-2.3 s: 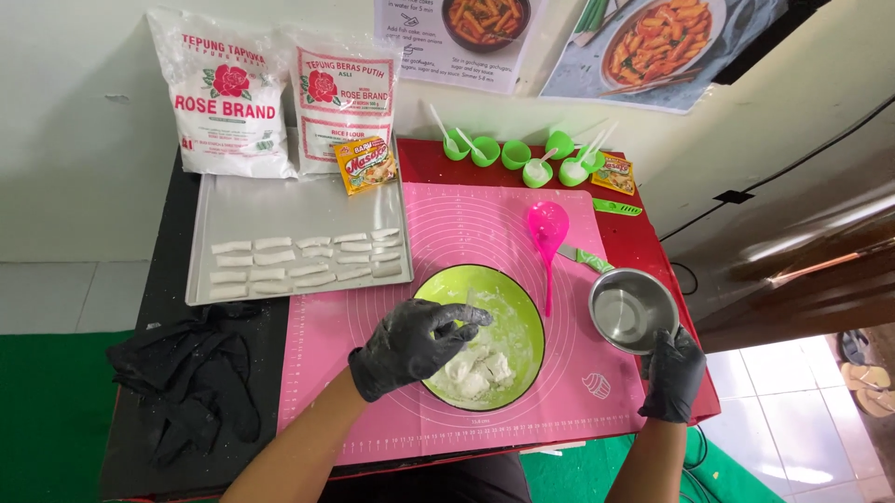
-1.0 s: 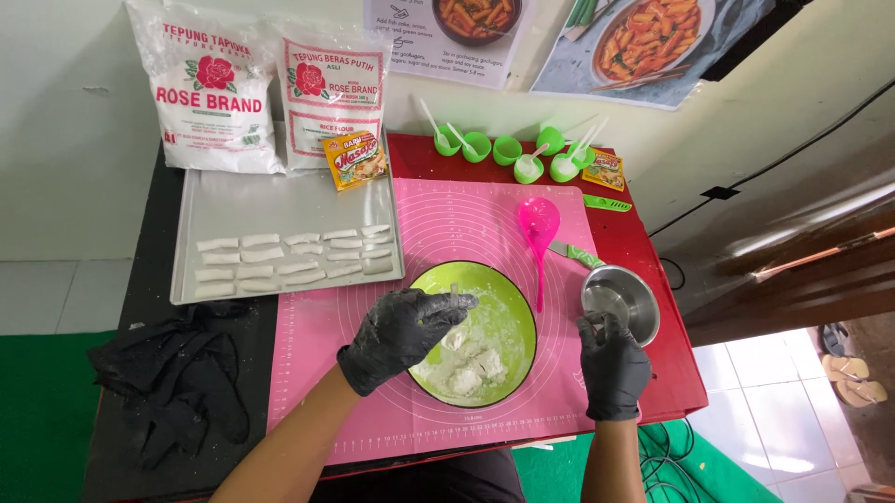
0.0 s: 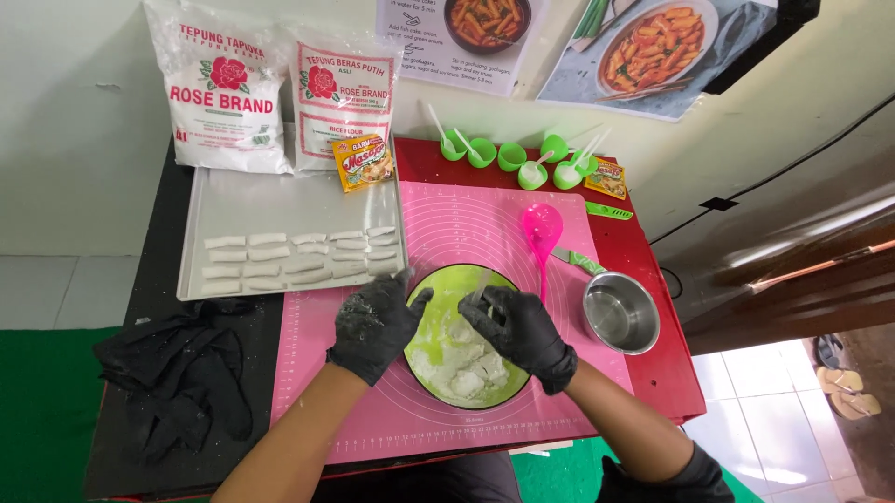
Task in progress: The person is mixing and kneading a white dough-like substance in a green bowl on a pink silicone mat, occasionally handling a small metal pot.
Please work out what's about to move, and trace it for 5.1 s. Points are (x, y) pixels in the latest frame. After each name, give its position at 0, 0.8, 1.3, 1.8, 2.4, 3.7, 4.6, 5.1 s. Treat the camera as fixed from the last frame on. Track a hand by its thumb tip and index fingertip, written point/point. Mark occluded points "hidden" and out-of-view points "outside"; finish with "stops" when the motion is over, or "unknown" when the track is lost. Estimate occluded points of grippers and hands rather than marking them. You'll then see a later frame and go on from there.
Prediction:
green mixing bowl: (468, 337) (466, 336) (465, 313) (470, 314) (458, 304) (461, 299) stops
clear plastic spoon: (480, 289) (486, 301) (477, 308) (468, 315) (514, 270) (508, 318) (471, 334) (498, 298)
white dough: (473, 372) (467, 366) (456, 346) (441, 347) (469, 336) (459, 326) (438, 329) (451, 314)
left hand: (432, 293)/(405, 277) (424, 291)/(420, 282) (413, 280)/(413, 254) (420, 279)/(417, 251) (409, 276)/(403, 253) (406, 273)/(403, 255) (406, 271)/(409, 246) (408, 266)/(408, 243)
right hand: (459, 310)/(472, 309) (463, 312)/(464, 306) (469, 305)/(470, 298) (446, 319)/(441, 326) (502, 283)/(510, 278) (504, 315)/(497, 324) (452, 330)/(453, 331) (493, 295)/(489, 303)

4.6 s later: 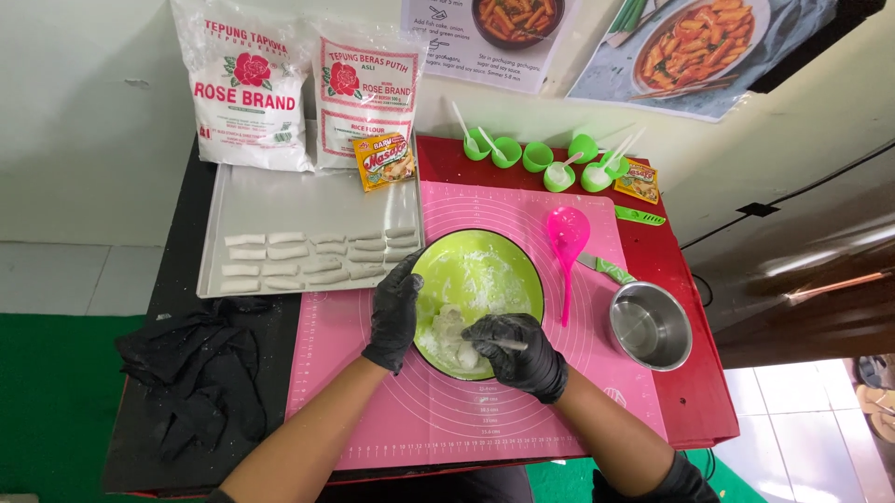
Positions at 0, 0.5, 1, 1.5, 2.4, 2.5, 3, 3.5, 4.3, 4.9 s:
green mixing bowl: (475, 303) (474, 301) (475, 304) (481, 320) (471, 303) (471, 303) (485, 328) (485, 329) (483, 327) (466, 304)
clear plastic spoon: (487, 341) (516, 304) (523, 312) (542, 272) (491, 324) (496, 325) (489, 332) (553, 278) (533, 290) (517, 290)
white dough: (453, 335) (467, 320) (474, 336) (492, 284) (462, 343) (461, 343) (474, 365) (488, 357) (486, 354) (474, 332)
left hand: (422, 273)/(426, 247) (424, 268)/(425, 243) (426, 272)/(429, 247) (442, 285)/(448, 249) (426, 272)/(431, 232) (429, 272)/(433, 232) (451, 289)/(458, 253) (447, 293)/(456, 256) (445, 287)/(453, 251) (420, 273)/(423, 234)
right hand: (467, 337)/(469, 338) (512, 302)/(506, 309) (507, 317)/(509, 340) (542, 268)/(544, 273) (462, 328)/(460, 338) (468, 334)/(469, 340) (464, 337)/(464, 332) (536, 282)/(535, 290) (522, 293)/(530, 286) (502, 299)/(505, 315)

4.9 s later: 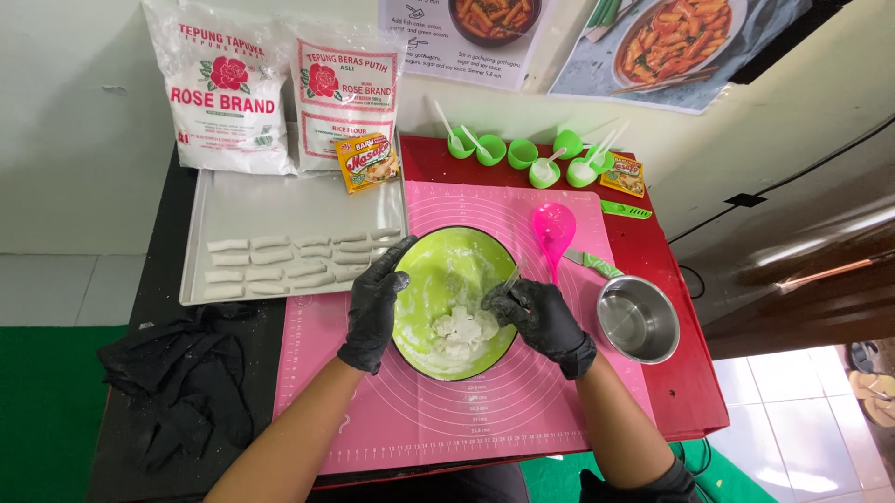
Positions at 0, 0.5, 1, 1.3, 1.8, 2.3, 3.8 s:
clear plastic spoon: (503, 288) (502, 310) (465, 354) (481, 337) (536, 285) (524, 272) (508, 320)
white dough: (461, 331) (453, 341) (440, 346) (460, 333) (466, 322) (466, 326) (449, 331)
right hand: (488, 297)/(493, 313) (478, 318)/(473, 328) (452, 357)/(450, 356) (480, 343)/(476, 337) (522, 289)/(522, 283) (506, 281)/(505, 294) (477, 320)/(489, 306)

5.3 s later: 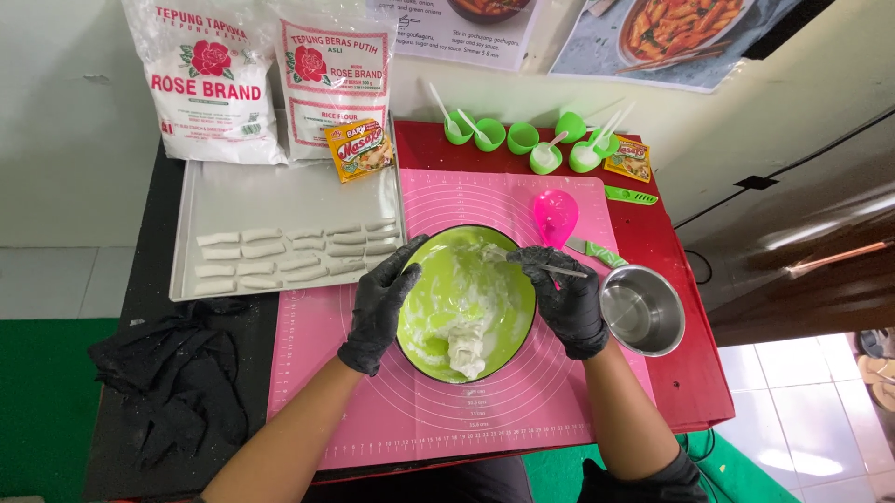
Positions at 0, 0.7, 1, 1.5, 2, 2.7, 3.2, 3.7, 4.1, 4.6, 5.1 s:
green mixing bowl: (466, 303) (453, 287) (466, 296) (470, 302) (465, 298) (463, 295) (461, 287) (451, 292) (445, 284) (447, 285) (438, 270)
clear plastic spoon: (536, 265) (497, 276) (506, 274) (489, 316) (507, 300) (510, 270) (538, 261) (504, 269) (530, 263) (514, 268) (509, 256)
white dough: (466, 347) (452, 333) (451, 316) (447, 343) (467, 334) (466, 298) (466, 295) (462, 297) (461, 295) (471, 295) (446, 304)
left hand: (422, 265)/(422, 236) (408, 254)/(398, 228) (421, 262)/(416, 232) (429, 261)/(424, 237) (426, 255)/(418, 234) (425, 253)/(419, 235) (418, 248)/(411, 230) (416, 247)/(408, 225) (412, 240)/(403, 218) (407, 240)/(399, 219) (395, 236)/(388, 207)
right hand: (513, 263)/(520, 257) (485, 286)/(488, 293) (474, 278)/(479, 279) (455, 332)/(455, 330) (481, 312)/(474, 315) (490, 269)/(488, 263) (524, 255)/(525, 252) (491, 269)/(491, 265) (510, 265)/(508, 263) (500, 269)/(498, 267) (507, 254)/(498, 251)

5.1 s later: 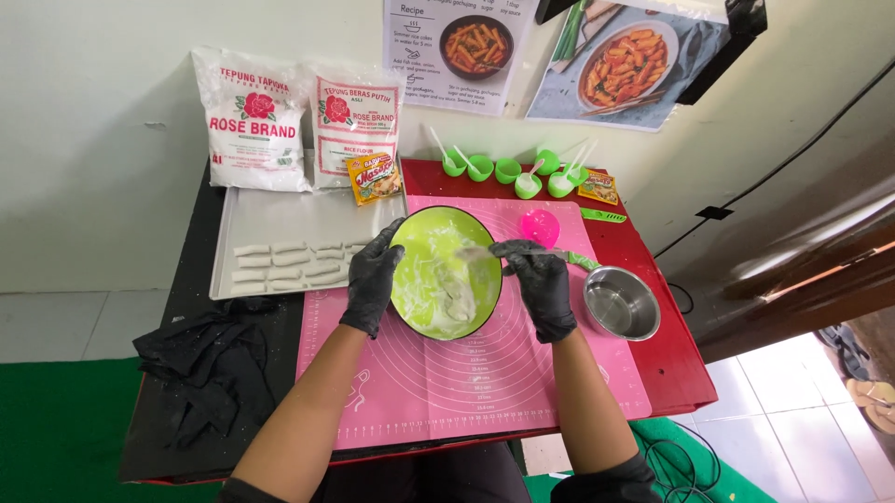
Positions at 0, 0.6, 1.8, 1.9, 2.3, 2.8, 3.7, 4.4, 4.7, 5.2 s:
green mixing bowl: (445, 272) (440, 271) (449, 288) (449, 290) (450, 300) (452, 302) (448, 301) (445, 303) (446, 302) (439, 298)
clear plastic spoon: (506, 251) (480, 274) (501, 254) (499, 257) (495, 276) (492, 285) (488, 272) (506, 261) (512, 261) (514, 252)
left hand: (408, 242)/(401, 220) (403, 243)/(395, 218) (425, 253)/(415, 234) (423, 254)/(414, 236) (423, 259)/(416, 242) (427, 278)/(425, 250) (423, 287)/(425, 238) (416, 282)/(423, 240) (419, 280)/(428, 242) (417, 275)/(423, 229)
right hand: (504, 250)/(497, 248) (478, 269)/(483, 277) (493, 252)/(495, 250) (490, 256)/(492, 255) (481, 272)/(480, 271) (472, 290)/(470, 298) (482, 266)/(476, 264) (494, 263)/(493, 260) (493, 263)/(493, 260) (513, 252)/(509, 255)

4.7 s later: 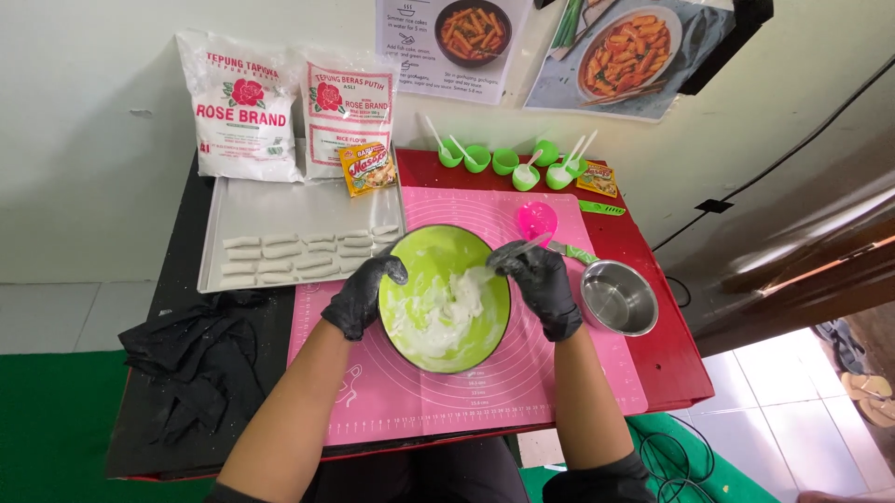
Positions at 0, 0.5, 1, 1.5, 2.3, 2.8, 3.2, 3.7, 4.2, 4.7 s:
clear plastic spoon: (510, 256) (513, 247) (507, 247) (465, 280) (456, 304) (506, 265) (468, 298) (475, 291) (478, 294) (484, 276)
white dough: (457, 302) (444, 299) (453, 295) (433, 320) (433, 333) (447, 302) (431, 311) (449, 315) (446, 322) (450, 313)
left hand: (415, 275)/(425, 236) (413, 270)/(420, 222) (414, 267)/(421, 219) (414, 270)/(417, 229) (419, 250)/(423, 225) (423, 249)/(425, 229) (412, 240)/(416, 225) (406, 242)/(410, 246) (419, 249)/(423, 244) (422, 258)/(420, 237)
right hand: (491, 258)/(491, 255) (512, 247)/(507, 250) (489, 252)/(487, 254) (449, 281)/(450, 281) (437, 316)/(435, 322) (493, 267)/(488, 268) (447, 299)/(445, 299) (465, 294)/(460, 295) (460, 301)/(459, 306) (469, 281)/(469, 281)

